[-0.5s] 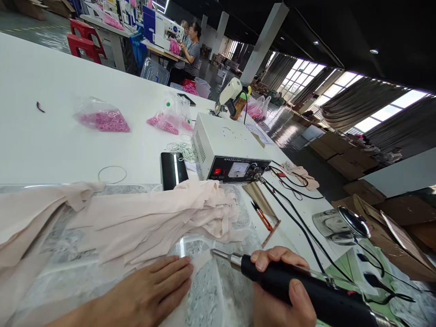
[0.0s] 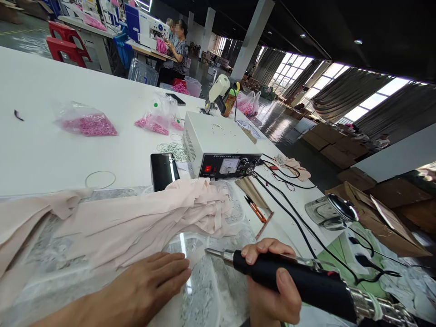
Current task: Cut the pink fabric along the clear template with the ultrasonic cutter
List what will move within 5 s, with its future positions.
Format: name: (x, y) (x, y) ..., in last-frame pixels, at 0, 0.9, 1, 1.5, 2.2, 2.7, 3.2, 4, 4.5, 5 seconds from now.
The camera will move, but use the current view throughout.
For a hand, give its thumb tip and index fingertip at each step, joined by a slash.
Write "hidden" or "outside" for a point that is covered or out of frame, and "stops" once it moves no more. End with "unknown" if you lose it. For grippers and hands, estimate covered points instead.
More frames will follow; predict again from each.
black handheld ultrasonic cutter: (303, 283) (301, 280) (299, 279) (294, 275) (298, 277) (303, 283) (291, 280) (293, 279) (294, 287) (283, 287)
left hand: (169, 279)/(197, 279) (172, 272)/(204, 263) (172, 272)/(205, 263) (174, 274)/(206, 263) (172, 273)/(203, 264) (165, 278)/(197, 270) (146, 295)/(183, 278) (152, 301)/(182, 290) (148, 304)/(185, 292) (154, 305)/(184, 292)
right hand: (281, 270)/(272, 253) (286, 272)/(274, 255) (285, 270)/(274, 255) (281, 268)/(270, 252) (281, 266)/(272, 253) (284, 270)/(274, 258) (284, 272)/(273, 258) (277, 266)/(268, 252) (278, 275)/(267, 260) (268, 275)/(257, 259)

